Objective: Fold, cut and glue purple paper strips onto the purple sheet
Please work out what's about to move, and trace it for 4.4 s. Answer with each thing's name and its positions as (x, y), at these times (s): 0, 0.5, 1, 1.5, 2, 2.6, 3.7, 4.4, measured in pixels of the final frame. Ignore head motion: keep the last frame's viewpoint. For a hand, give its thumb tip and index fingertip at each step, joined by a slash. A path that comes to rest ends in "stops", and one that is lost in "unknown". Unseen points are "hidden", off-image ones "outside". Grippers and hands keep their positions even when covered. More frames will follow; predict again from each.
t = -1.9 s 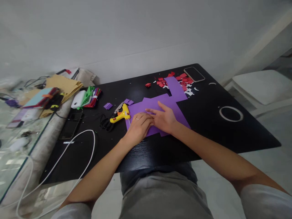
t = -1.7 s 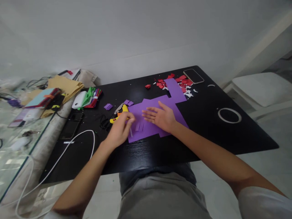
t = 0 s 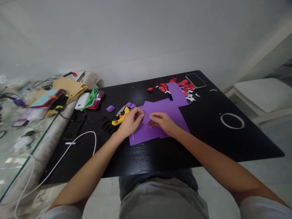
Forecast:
yellow hot glue gun: (124, 115) (124, 115) (127, 115) (123, 115) (104, 96) (114, 96) stops
small purple paper squares: (142, 115) (133, 95) stops
long purple paper strip: (157, 109) (157, 109) (157, 109) (157, 109) (157, 109) (150, 116) (142, 131) (136, 135)
left hand: (143, 114)/(143, 115) (132, 102)/(131, 101) (123, 121)/(122, 117) (119, 121)/(119, 117) (103, 101)/(100, 99) (115, 102)/(114, 100) unknown
right hand: (148, 115)/(147, 117) (152, 122)/(151, 123) (150, 122)/(151, 123) (150, 121)/(147, 115) (145, 131)/(143, 121) (147, 124)/(144, 121) (149, 116)/(153, 112) (148, 117)/(149, 117)

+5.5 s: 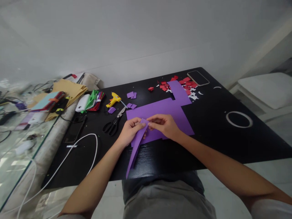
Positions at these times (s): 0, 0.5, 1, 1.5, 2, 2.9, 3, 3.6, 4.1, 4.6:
right hand: (147, 124)/(147, 120) (146, 127)/(147, 123) (146, 127)/(146, 124) (146, 127)/(146, 124) (146, 127)/(146, 125) (146, 127)/(145, 123) (146, 127)/(146, 124) (146, 127)/(146, 125) (146, 127)/(146, 124) (148, 126)/(149, 127)

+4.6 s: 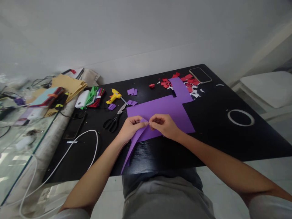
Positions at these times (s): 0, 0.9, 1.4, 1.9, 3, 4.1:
long purple paper strip: (134, 144) (139, 142) (143, 127) (139, 111) (162, 144) (165, 143)
left hand: (149, 123)/(146, 125) (148, 120)/(146, 125) (148, 124)/(145, 128) (125, 108)/(123, 111) (152, 129)/(146, 132) (148, 126)/(149, 123)
right hand: (148, 123)/(150, 125) (149, 121)/(151, 123) (157, 107)/(158, 110) (159, 111)/(159, 111) (148, 125)/(149, 121) (149, 124)/(150, 119)

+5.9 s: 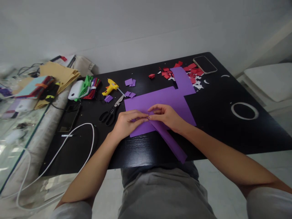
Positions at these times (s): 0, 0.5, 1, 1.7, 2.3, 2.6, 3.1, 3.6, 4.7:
long purple paper strip: (167, 137) (166, 135) (165, 136) (164, 135) (162, 136) (162, 136) (161, 132) (150, 122) (140, 114)
left hand: (148, 120)/(149, 117) (145, 118)/(146, 114) (147, 117)/(147, 115) (144, 117)/(143, 120) (143, 116)/(142, 118) (142, 116)/(142, 118) (142, 114)/(141, 117) (136, 106)/(134, 111) (144, 110)/(139, 119)
right hand: (148, 118)/(148, 112) (148, 116)/(150, 109) (148, 117)/(149, 110) (146, 116)/(148, 116) (147, 112)/(149, 117) (147, 111)/(151, 117) (145, 115)/(146, 120) stops

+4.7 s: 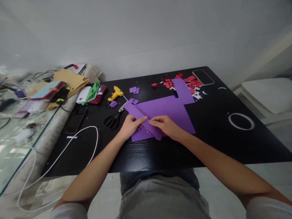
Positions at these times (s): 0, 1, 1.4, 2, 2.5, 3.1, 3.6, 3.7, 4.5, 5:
long purple paper strip: (143, 120) (139, 114) (139, 116) (143, 126) (153, 156) stops
left hand: (146, 116)/(142, 124) (145, 116)/(140, 120) (141, 113)/(137, 120) (131, 126)/(130, 121) (140, 153)/(143, 153) (141, 162)/(150, 156) (153, 175)/(154, 157) (153, 175)/(153, 157) (150, 172)/(153, 158) (156, 175)/(159, 157)
right hand: (147, 122)/(147, 127) (148, 121)/(149, 124) (149, 119)/(150, 118) (154, 125)/(153, 122) (164, 152)/(160, 152) (167, 156)/(157, 156) (165, 169)/(160, 156) (169, 170)/(163, 156) (155, 175)/(150, 156) (170, 170)/(172, 152)

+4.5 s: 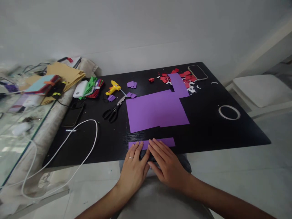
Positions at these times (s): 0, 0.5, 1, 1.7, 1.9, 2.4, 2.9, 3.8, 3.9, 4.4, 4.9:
long purple paper strip: (151, 144) (151, 145) (150, 145) (149, 144) (149, 145) (148, 144) (149, 145) (147, 144) (146, 145) (144, 153) (146, 140)
left hand: (148, 160)/(151, 147) (153, 162)/(156, 146) (132, 163)/(135, 150) (136, 163)/(139, 150) (127, 162)/(131, 151) (137, 153)/(140, 151) (137, 153)/(140, 151) (136, 148)/(132, 153) (129, 148)/(125, 153) (124, 138)/(120, 144) (131, 110)/(128, 114)
right hand: (152, 161)/(147, 144) (165, 157)/(168, 141) (166, 157)/(167, 141) (145, 149)/(143, 153) (146, 149)/(146, 153) (145, 147)/(147, 151) (169, 145)/(171, 150) (161, 145)/(160, 147) (161, 144)/(159, 147) (149, 157)/(144, 149) (152, 144)/(148, 138)

